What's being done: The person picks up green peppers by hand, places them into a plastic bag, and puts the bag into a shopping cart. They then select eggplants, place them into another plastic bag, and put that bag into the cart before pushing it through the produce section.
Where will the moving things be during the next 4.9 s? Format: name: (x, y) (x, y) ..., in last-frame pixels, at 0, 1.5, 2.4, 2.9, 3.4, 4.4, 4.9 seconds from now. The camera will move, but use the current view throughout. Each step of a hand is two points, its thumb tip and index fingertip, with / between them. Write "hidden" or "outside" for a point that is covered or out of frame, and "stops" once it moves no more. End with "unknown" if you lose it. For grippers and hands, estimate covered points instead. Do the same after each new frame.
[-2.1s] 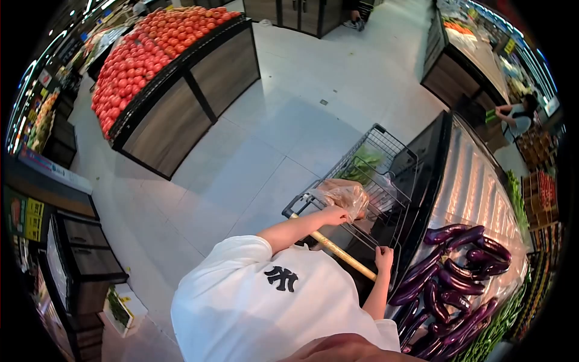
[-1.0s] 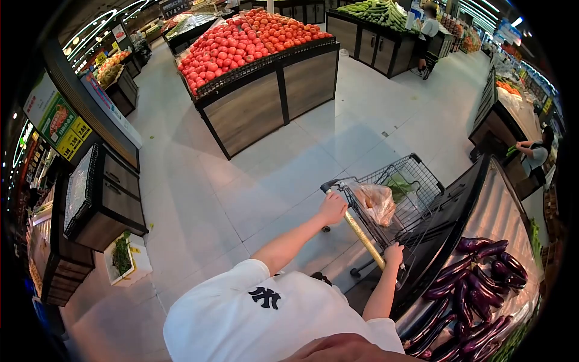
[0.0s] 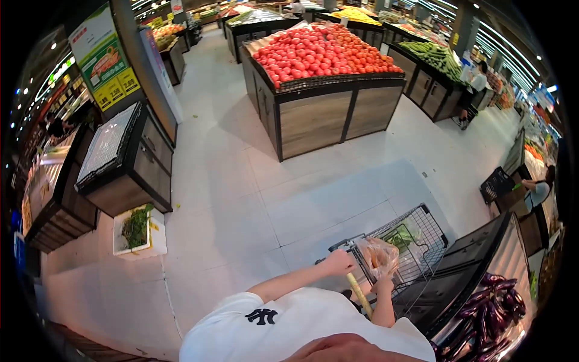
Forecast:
wire shopping cart with yellow handle: (391, 253) (325, 238) (281, 207) (262, 184) (247, 181) (217, 175) (199, 172)
left hand: (353, 269)/(346, 268) (295, 285)/(295, 285) (282, 261)/(278, 269) (283, 233)/(281, 240) (283, 231)/(277, 233) (235, 229)/(233, 233) (196, 218)/(198, 223)
right hand: (369, 288)/(381, 283) (307, 263)/(314, 252) (277, 232)/(278, 229) (305, 189)/(307, 187) (288, 185)/(289, 184) (254, 180)/(259, 181) (227, 187)/(233, 189)

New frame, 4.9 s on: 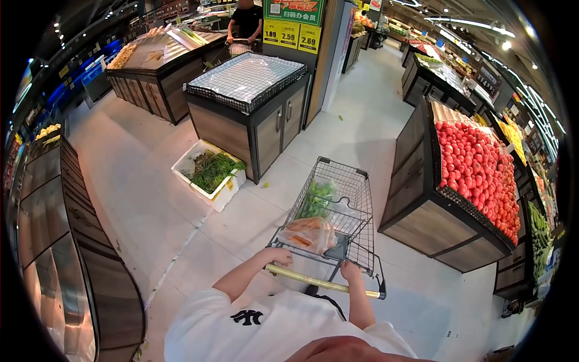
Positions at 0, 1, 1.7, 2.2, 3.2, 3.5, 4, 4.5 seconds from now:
wire shopping cart with yellow handle: (330, 222) (353, 193) (352, 168) (352, 146) (370, 132) (372, 125) (377, 116) (381, 116)
left hand: (290, 262)/(287, 265) (308, 236)/(304, 238) (314, 192)/(311, 195) (315, 157)/(314, 160) (330, 131)/(330, 134) (339, 130)/(337, 132) (350, 119)/(348, 122) (353, 113)/(350, 115)
right hand: (343, 262)/(344, 265) (366, 217)/(360, 222) (350, 193)/(353, 200) (347, 165)/(348, 172) (360, 136)/(360, 142) (365, 131)/(365, 136) (371, 127)/(371, 132) (370, 124)/(370, 130)

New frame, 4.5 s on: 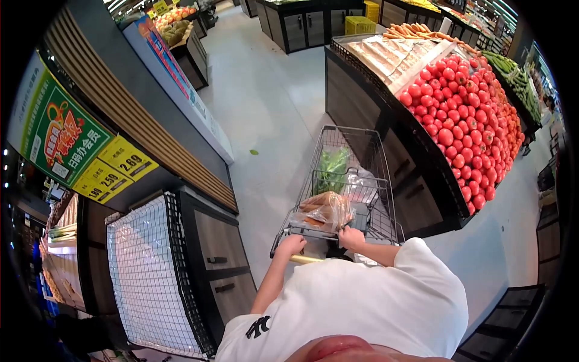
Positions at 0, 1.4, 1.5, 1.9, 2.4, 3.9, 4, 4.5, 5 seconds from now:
wire shopping cart with yellow handle: (344, 195) (320, 112) (316, 106) (304, 88) (295, 76) (268, 42) (265, 38) (271, 32) (283, 28)
left hand: (306, 242)/(302, 244) (297, 150)/(294, 154) (296, 142)/(293, 146) (287, 116)/(284, 119) (282, 98)/(280, 103) (255, 51)/(255, 54) (255, 48)/(256, 50) (258, 43)/(256, 45) (276, 38)/(274, 39)
right hand: (342, 232)/(347, 235) (321, 131)/(327, 136) (319, 125)/(325, 130) (309, 104)/(315, 109) (301, 91)/(307, 96) (291, 50)/(293, 53) (282, 43)/(283, 45) (294, 39)/(297, 42) (312, 31)/(314, 34)

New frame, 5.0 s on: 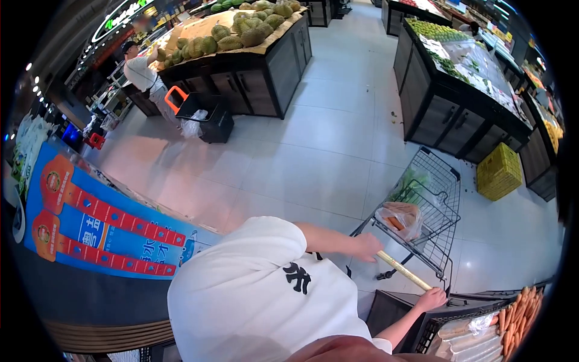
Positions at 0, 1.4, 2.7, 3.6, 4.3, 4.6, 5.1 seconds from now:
wire shopping cart with yellow handle: (416, 215) (474, 163) (497, 212) (515, 235) (510, 225) stops
left hand: (375, 262)/(373, 250) (438, 125)/(441, 123) (459, 212)/(454, 209) (483, 239)/(481, 240) (481, 226)/(480, 227) (481, 230)/(480, 232) (483, 231)/(481, 232)
right hand: (440, 288)/(437, 290) (443, 169)/(439, 181) (470, 208)/(467, 209) (504, 224)/(505, 228) (494, 220)/(495, 222) (498, 220)/(499, 223) (500, 226)/(500, 228)

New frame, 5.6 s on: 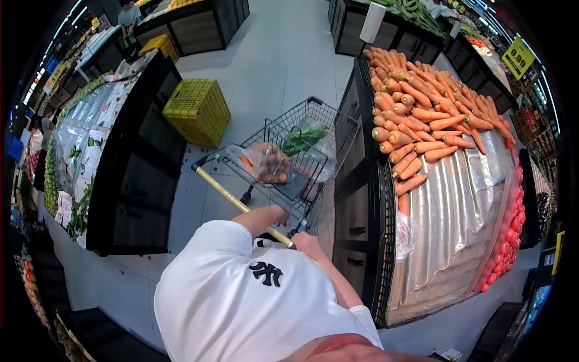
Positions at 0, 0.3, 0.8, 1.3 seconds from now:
wire shopping cart with yellow handle: (288, 163) (289, 158) (291, 159) (305, 173)
left hand: (285, 227)/(279, 226) (284, 221)/(277, 222) (281, 223)/(276, 222) (322, 255)/(320, 253)
right hand: (289, 248)/(295, 243) (292, 246)/(295, 244) (288, 253)/(299, 249) (322, 263)/(323, 256)

